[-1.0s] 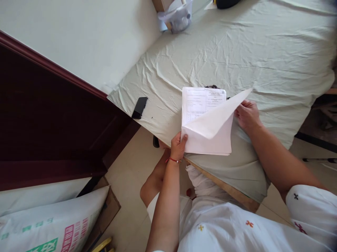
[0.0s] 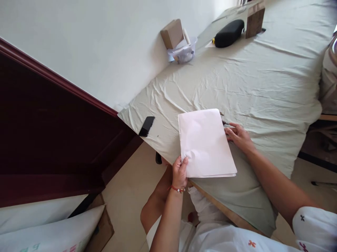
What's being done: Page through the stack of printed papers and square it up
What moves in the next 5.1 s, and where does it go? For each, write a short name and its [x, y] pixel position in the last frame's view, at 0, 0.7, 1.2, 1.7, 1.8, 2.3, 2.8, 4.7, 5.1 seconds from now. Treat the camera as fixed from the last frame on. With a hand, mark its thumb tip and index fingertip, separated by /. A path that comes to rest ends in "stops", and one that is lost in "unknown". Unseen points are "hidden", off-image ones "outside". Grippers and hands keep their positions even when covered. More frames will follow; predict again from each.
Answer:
stack of printed papers: [205, 143] [210, 134] [211, 136] [213, 165] [215, 169] [220, 182] [221, 183] [214, 178] [213, 181]
left hand: [188, 157]/[189, 155] [190, 141]/[186, 128] [195, 150]/[193, 144] [186, 151]/[189, 145] [189, 154]/[192, 149] [196, 160]/[198, 155] [198, 154]/[196, 149] [191, 139]/[192, 145] [194, 138]/[196, 143]
right hand: [224, 128]/[227, 125] [224, 135]/[221, 129] [223, 138]/[218, 134] [226, 160]/[225, 164] [226, 163]/[225, 167] [226, 142]/[225, 143] [226, 141]/[228, 147] [223, 138]/[224, 142] [213, 140]/[209, 141]

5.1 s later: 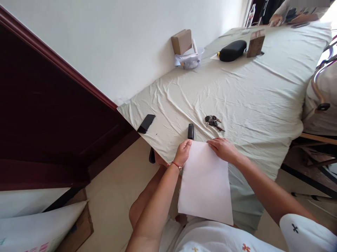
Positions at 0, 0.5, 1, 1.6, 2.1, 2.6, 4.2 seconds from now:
stack of printed papers: [206, 181] [211, 177] [214, 177] [211, 173] [211, 171] [210, 172] [205, 190]
left hand: [193, 139]/[194, 144] [190, 142]/[189, 146] [192, 142]/[190, 144] [193, 142]/[190, 144] [191, 142]/[191, 143] [187, 145]/[195, 137] [194, 210]/[195, 205]
right hand: [210, 144]/[206, 145] [211, 140]/[211, 145] [210, 140]/[209, 144] [211, 138]/[211, 141] [216, 138]/[215, 140] [216, 138]/[214, 141] [213, 160]/[217, 164]

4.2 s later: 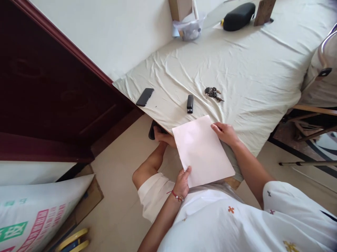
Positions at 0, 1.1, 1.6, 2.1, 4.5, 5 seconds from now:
stack of printed papers: [202, 151] [206, 145] [203, 148] stops
right hand: [211, 125]/[214, 131] [229, 117]/[230, 119] unknown

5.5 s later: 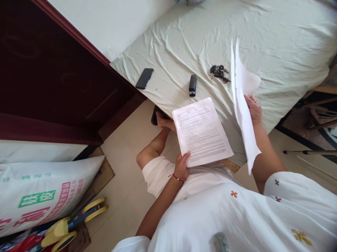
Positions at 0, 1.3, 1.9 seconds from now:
right hand: [243, 94]/[241, 96] [219, 110]/[220, 105] [220, 110]/[222, 110]

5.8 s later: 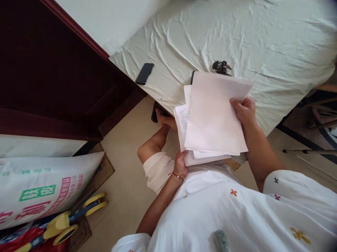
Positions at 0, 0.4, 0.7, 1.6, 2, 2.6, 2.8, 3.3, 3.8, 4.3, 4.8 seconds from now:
stack of printed papers: [211, 125] [209, 126] [208, 126] [210, 123] [203, 132] [212, 128] [212, 122] [207, 124] [206, 123] [206, 123] [211, 120]
right hand: [230, 100]/[232, 98] [223, 106]/[224, 105] [221, 106]/[223, 105] [223, 106]/[228, 104] [246, 94]/[238, 99] unknown

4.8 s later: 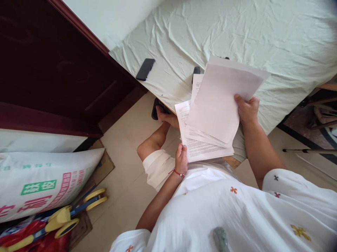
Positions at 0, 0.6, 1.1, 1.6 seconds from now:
stack of printed papers: [212, 118] [210, 128] [215, 113] [219, 121]
right hand: [234, 95]/[237, 96] [247, 92]/[246, 89] [233, 98]/[237, 94] [227, 107]/[231, 104]

